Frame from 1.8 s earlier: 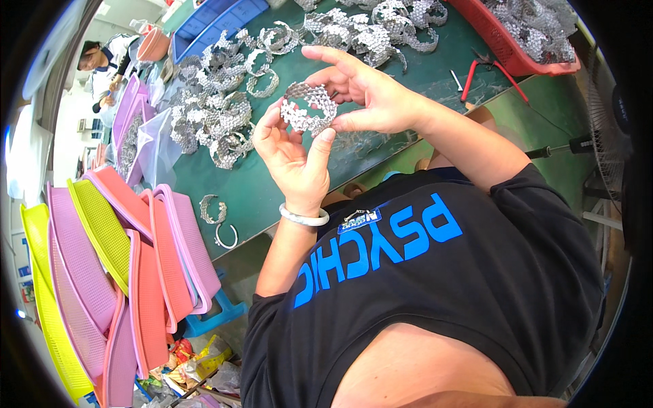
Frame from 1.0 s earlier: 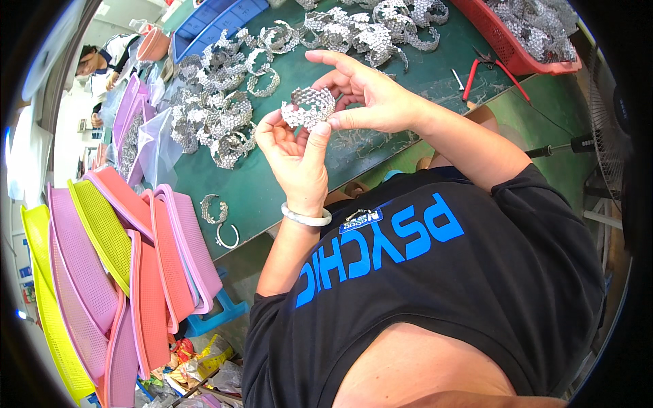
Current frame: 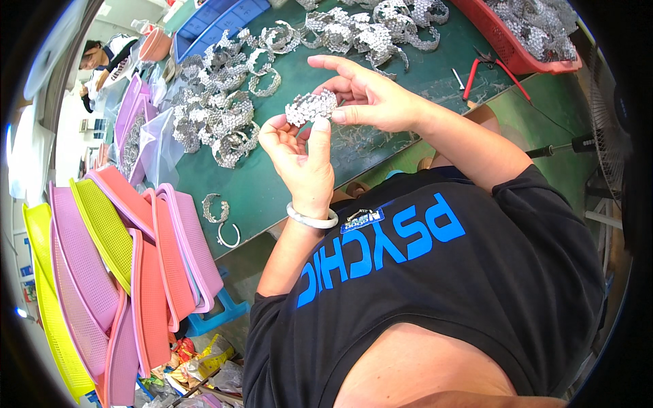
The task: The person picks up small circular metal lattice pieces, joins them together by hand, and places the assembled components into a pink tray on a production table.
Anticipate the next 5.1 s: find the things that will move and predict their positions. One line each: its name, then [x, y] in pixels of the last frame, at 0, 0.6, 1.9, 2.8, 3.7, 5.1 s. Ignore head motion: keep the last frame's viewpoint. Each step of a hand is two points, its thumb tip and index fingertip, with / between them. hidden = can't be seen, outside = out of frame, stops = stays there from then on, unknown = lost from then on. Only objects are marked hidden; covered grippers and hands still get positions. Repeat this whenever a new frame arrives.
silver metal lattice cuff: [311, 108] [316, 101] [317, 103] [315, 101] [291, 115] [293, 115]
left hand: [323, 122]/[284, 113] [322, 128]/[284, 106] [320, 131]/[292, 99] [311, 118]/[299, 100] [265, 124]/[297, 98] [266, 125]/[302, 102]
right hand: [335, 121]/[311, 63] [340, 120]/[321, 48] [345, 116]/[327, 79] [339, 117]/[332, 57] [342, 135]/[325, 122] unknown

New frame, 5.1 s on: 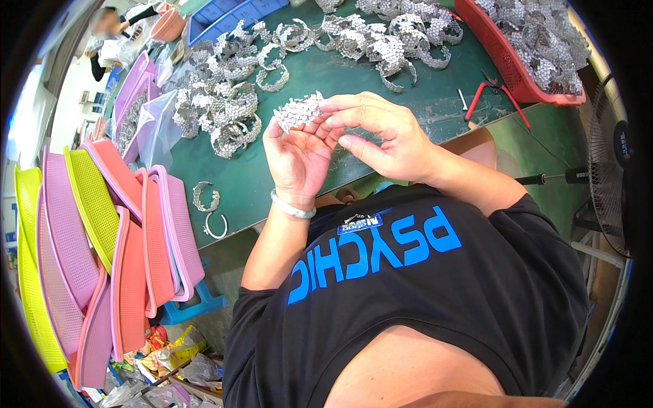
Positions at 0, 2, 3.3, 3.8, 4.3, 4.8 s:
silver metal lattice cuff: [299, 112] [296, 121] [301, 126] [319, 128] stops
left hand: [270, 119]/[309, 101] [277, 122]/[314, 111] [281, 121]/[318, 111] [281, 123]/[322, 116] [278, 124]/[313, 116] [281, 119]/[306, 116]

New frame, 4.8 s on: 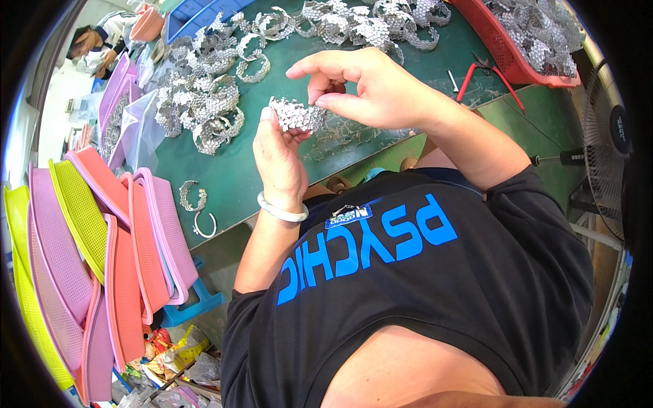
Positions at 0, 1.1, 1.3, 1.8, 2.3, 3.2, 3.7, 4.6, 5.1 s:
silver metal lattice cuff: [298, 115] [310, 123] [311, 124] [311, 125] [306, 123] [294, 118] [296, 120] [290, 121] [289, 120]
left hand: [261, 111]/[288, 106] [274, 106]/[309, 107] [275, 106]/[311, 107] [276, 105]/[314, 110] [267, 108]/[305, 104] [253, 121]/[285, 102] [254, 121]/[286, 104] [268, 131]/[273, 102] [264, 134]/[274, 101]
right hand: [327, 99]/[294, 78] [330, 114]/[296, 85] [330, 115]/[296, 86] [328, 116]/[295, 87] [324, 116]/[292, 83] [323, 114]/[300, 76] [322, 115]/[302, 77] [326, 115]/[308, 77] [325, 114]/[308, 76]

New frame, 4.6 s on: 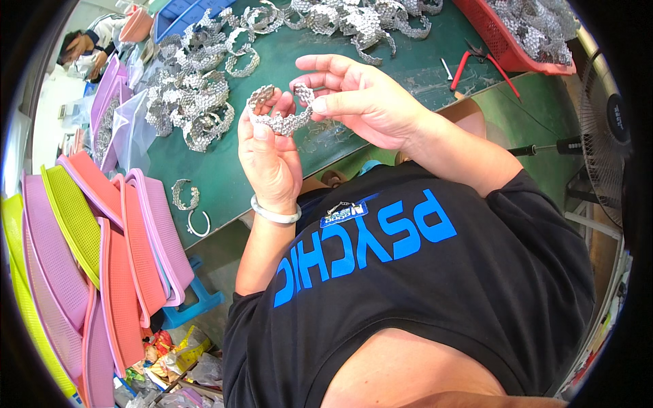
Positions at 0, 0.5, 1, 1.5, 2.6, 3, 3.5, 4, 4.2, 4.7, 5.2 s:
silver metal lattice cuff: [281, 112] [280, 111] [280, 113] [282, 112] [284, 116] [280, 112] [295, 108] [301, 78] [304, 77] [309, 74] [312, 66]
left hand: [258, 124]/[262, 94] [253, 126]/[263, 93] [257, 127]/[262, 93] [261, 133]/[263, 93] [274, 130]/[253, 101] [242, 118]/[270, 104] [253, 95]/[289, 112] [277, 106]/[292, 98] [284, 106]/[294, 97] [291, 104]/[296, 93] [297, 104]/[297, 89]

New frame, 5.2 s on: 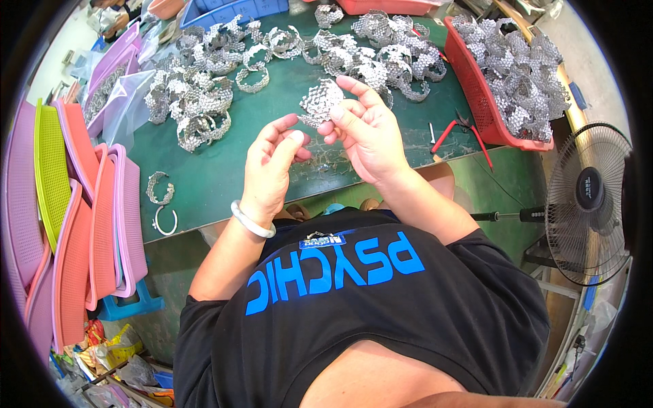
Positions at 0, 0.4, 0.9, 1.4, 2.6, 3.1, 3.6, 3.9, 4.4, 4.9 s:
silver metal lattice cuff: [320, 103] [329, 97] [330, 101] [321, 107] [296, 116] [293, 121] [284, 126] stops
left hand: [297, 133]/[298, 119] [304, 131]/[304, 116] [307, 127]/[305, 115] [294, 125]/[301, 111] [277, 128]/[285, 102] [268, 130]/[291, 104] [249, 135]/[294, 109] [246, 136]/[299, 109] [246, 133]/[296, 107] [248, 127]/[291, 112]
right hand: [338, 108]/[340, 82] [330, 123]/[353, 75] [323, 134]/[324, 115] [314, 153]/[305, 135] [331, 140]/[330, 123] [320, 150]/[317, 133] [307, 166]/[302, 152] [304, 170]/[295, 157] [309, 176]/[300, 161] [319, 144]/[316, 124]

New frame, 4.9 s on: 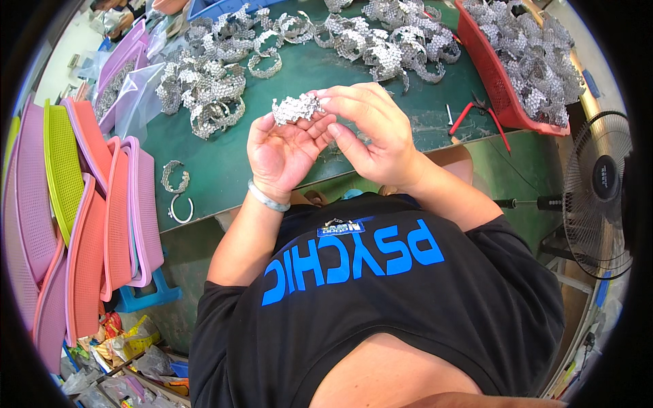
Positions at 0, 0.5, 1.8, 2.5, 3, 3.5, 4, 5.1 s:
silver metal lattice cuff: [298, 109] [316, 119] [319, 98] [323, 92] [329, 86] [324, 89] [320, 88] [332, 106]
left hand: [261, 111]/[304, 94] [290, 96]/[318, 107] [321, 115]/[298, 95] [319, 114]/[293, 91] [322, 112]/[310, 96] [325, 109]/[324, 104] [328, 118]/[326, 112] [319, 119]/[319, 115]
right hand: [335, 124]/[330, 103] [330, 124]/[308, 92] [339, 99]/[328, 77] [333, 110]/[345, 61] [330, 114]/[355, 59] [330, 119]/[350, 65] [341, 111]/[343, 64] [341, 107]/[331, 75]

